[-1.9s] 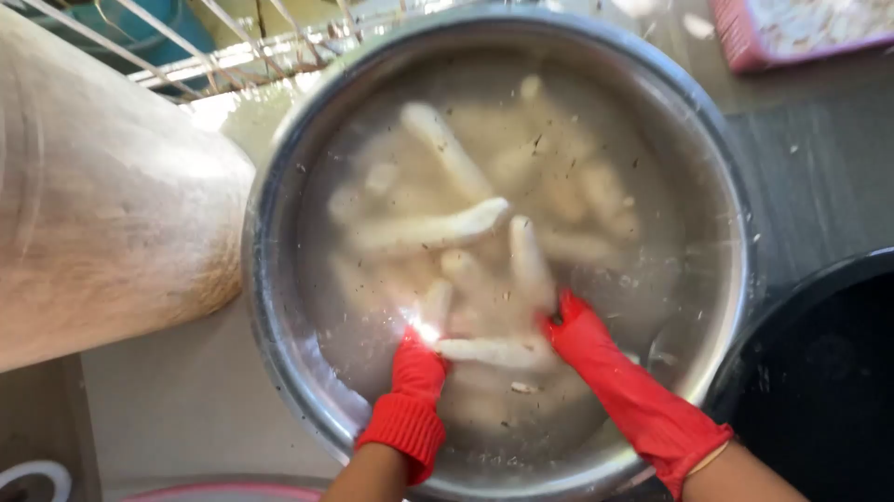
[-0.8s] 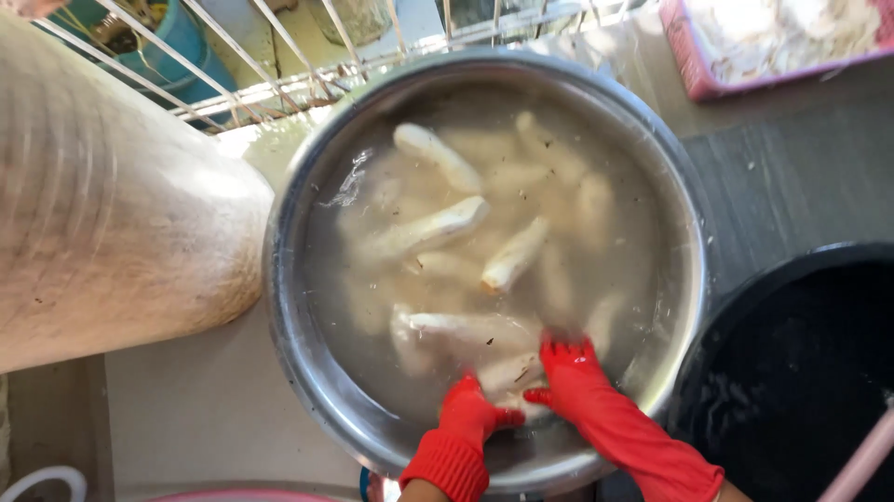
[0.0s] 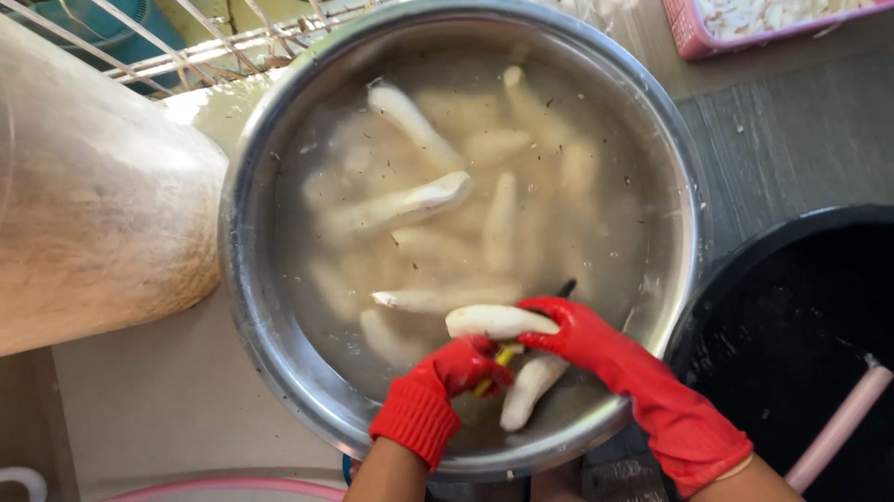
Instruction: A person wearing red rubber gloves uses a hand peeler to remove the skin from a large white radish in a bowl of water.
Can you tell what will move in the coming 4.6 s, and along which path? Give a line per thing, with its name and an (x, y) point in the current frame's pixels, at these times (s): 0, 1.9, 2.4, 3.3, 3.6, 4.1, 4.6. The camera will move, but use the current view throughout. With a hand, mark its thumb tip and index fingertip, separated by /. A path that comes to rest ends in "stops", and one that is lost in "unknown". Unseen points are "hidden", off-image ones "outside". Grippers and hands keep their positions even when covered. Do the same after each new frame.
curved tapered white radish: (447, 297) hidden (431, 376) (490, 405) (490, 398) (452, 415) (452, 370)
black hand peeler: (564, 291) hidden hidden (568, 328) (560, 325) (506, 371) (522, 246)
yellow-handled knife: (497, 368) (559, 226) stops
short white radish: (500, 322) (614, 298) stops
left hand: (517, 381)/(513, 366) (470, 379)/(444, 363) (453, 385)/(437, 376) (514, 416)/(492, 408) (519, 411)/(494, 393) (480, 365)/(482, 338) (483, 353)/(468, 284)
right hand: (518, 339)/(520, 303) (580, 343)/(601, 328) (554, 359)/(548, 338) (554, 315)/(543, 307) (541, 316)/(531, 297) (517, 415)/(499, 327) (549, 298)/(545, 244)

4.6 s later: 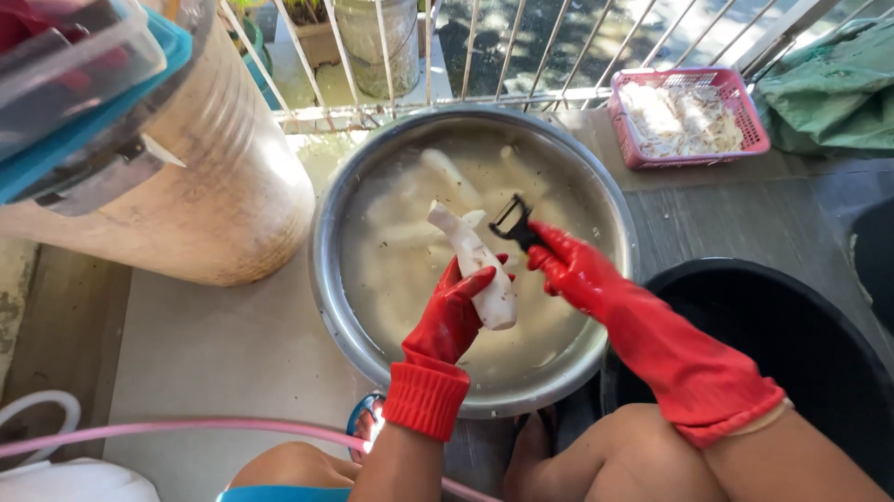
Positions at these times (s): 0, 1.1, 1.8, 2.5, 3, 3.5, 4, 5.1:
curved tapered white radish: (478, 268) (482, 274) (470, 263) (444, 262) (472, 290) (491, 295) (467, 286) (468, 281)
black hand peeler: (517, 227) (494, 266) (497, 288) (484, 329) (515, 264) (511, 248) (489, 298) (521, 294)
left hand: (494, 266)/(484, 245) (512, 306)/(473, 242) (486, 297)/(464, 239) (447, 260)/(432, 240) (463, 275)/(466, 272) (480, 284)/(478, 270) (453, 271)/(464, 269) (450, 271)/(473, 269)
right hand: (530, 254)/(529, 232) (506, 290)/(509, 261) (508, 316)/(507, 282) (499, 349)/(498, 306) (516, 291)/(515, 257) (516, 279)/(515, 253) (498, 324)/(495, 293) (529, 324)/(529, 286)

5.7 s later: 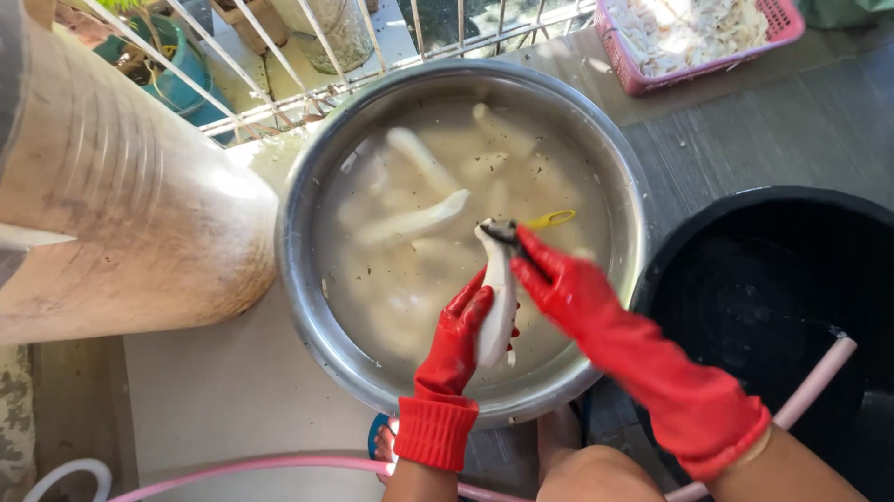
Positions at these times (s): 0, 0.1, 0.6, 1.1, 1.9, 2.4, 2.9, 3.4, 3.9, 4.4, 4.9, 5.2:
curved tapered white radish: (497, 294) (482, 288) (497, 287) (470, 284) (454, 277) (427, 271) (478, 281) (451, 293) (450, 280) (431, 273) (435, 278) (441, 270)
black hand peeler: (508, 238) (501, 289) (514, 241) (501, 303) (498, 297) (492, 343) (501, 245) (483, 331) (489, 331) (489, 296) (498, 315) (502, 312)
left hand: (483, 289)/(485, 269) (478, 286)/(477, 266) (502, 298)/(482, 265) (456, 286)/(466, 270) (443, 278)/(437, 254) (411, 264)/(420, 252) (472, 290)/(472, 263) (422, 281)/(456, 263) (430, 274)/(436, 261) (427, 269)/(410, 260) (431, 269)/(418, 260) (430, 267)/(429, 255)
right hand: (516, 271)/(516, 235) (514, 302)/(508, 265) (521, 285)/(520, 247) (512, 329)/(505, 291) (508, 333)/(504, 285) (508, 360)/(499, 322) (503, 275)/(501, 244) (498, 351)/(492, 299) (501, 345)/(490, 308) (502, 333)/(496, 293) (506, 344)/(502, 312) (511, 341)/(504, 311)

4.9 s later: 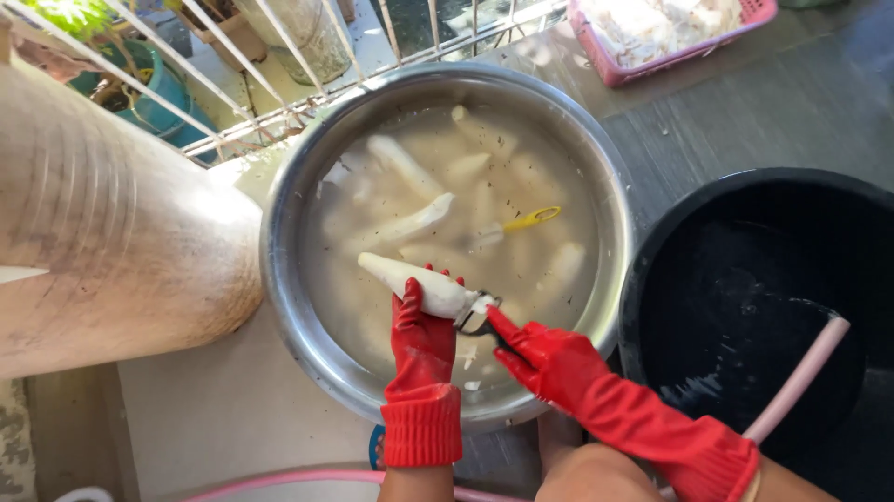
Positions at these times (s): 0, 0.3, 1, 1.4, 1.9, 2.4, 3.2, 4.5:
curved tapered white radish: (419, 286) (424, 277) (424, 266) (420, 268) (431, 273) (442, 276) (470, 263) (453, 280)
black hand peeler: (483, 319) (487, 316) (458, 298) (476, 317) (472, 314) (490, 321) (501, 270) (492, 311)
left hand: (414, 277)/(402, 268) (412, 276)/(412, 262) (411, 272)/(411, 259) (412, 267)/(404, 254) (415, 276)/(421, 256) (451, 297)/(428, 261) (474, 317)/(454, 260) (450, 324)/(430, 283)
right hand: (493, 349)/(487, 316) (497, 344)/(489, 315) (476, 334)/(471, 298) (493, 347)/(482, 309) (486, 336)/(483, 307) (505, 336)/(500, 302) (512, 298)/(512, 263) (502, 325)/(506, 301)

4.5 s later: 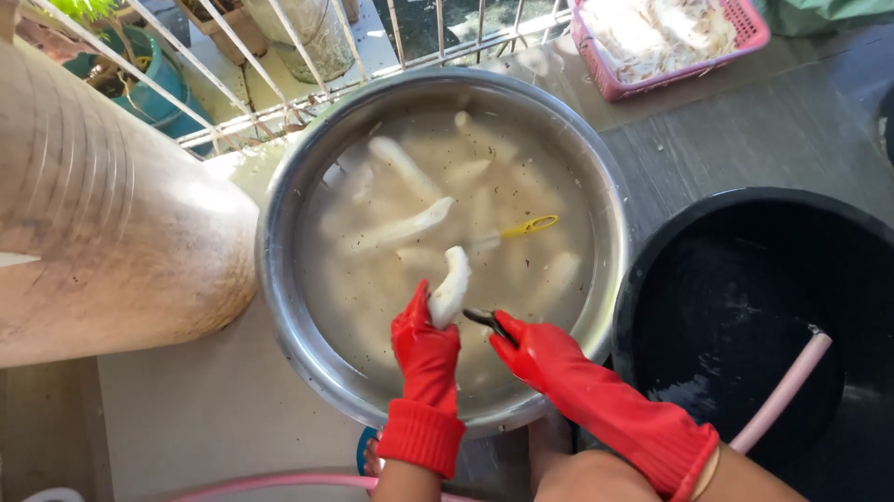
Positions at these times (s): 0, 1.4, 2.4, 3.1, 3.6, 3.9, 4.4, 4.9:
curved tapered white radish: (450, 289) (464, 283) (426, 278) (430, 272) (463, 280) (477, 284) (463, 276) (458, 274)
black hand peeler: (487, 321) (485, 295) (478, 311) (504, 292) (486, 266) (511, 238) (499, 279) (485, 290)
left hand: (445, 332)/(426, 290) (476, 339)/(469, 285) (407, 269)/(428, 262) (415, 276)/(443, 261) (444, 290)/(448, 269) (467, 292)/(455, 264) (473, 297)/(445, 256) (436, 286)/(438, 258)
right hand: (497, 335)/(501, 311) (502, 336)/(496, 287) (491, 350)/(487, 310) (507, 337)/(506, 294) (497, 302)/(503, 262) (505, 280)/(513, 245) (506, 312)/(506, 278) (498, 338)/(496, 282)

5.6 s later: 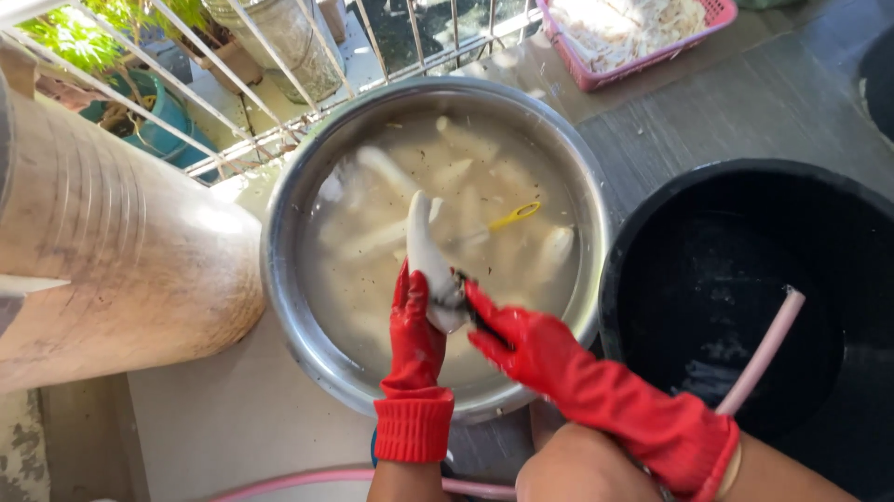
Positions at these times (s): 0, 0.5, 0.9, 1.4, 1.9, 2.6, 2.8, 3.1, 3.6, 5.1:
curved tapered white radish: (432, 265) (407, 278) (415, 281) (407, 277) (419, 341) (443, 320) (494, 357) (479, 349) (465, 311) (447, 276)
black hand peeler: (462, 298) (466, 322) (468, 301) (469, 313) (507, 320) (508, 318) (508, 317) (498, 332) (479, 315) (482, 325)
left hand: (414, 277)/(416, 255) (395, 274)/(411, 269) (397, 274)/(418, 266) (390, 270)/(410, 260) (447, 354)/(417, 348) (471, 319)/(448, 327) (455, 317)/(449, 309) (493, 331)/(482, 335) (446, 303)/(466, 302) (419, 276)/(448, 271)
right hand: (478, 342)/(471, 289) (477, 348)/(476, 325) (475, 336)/(479, 323) (482, 338)/(475, 301) (518, 344)/(508, 317) (520, 343)/(518, 314) (519, 335)/(519, 308) (505, 344)/(506, 325) (493, 338)/(490, 312) (499, 349)/(490, 311)

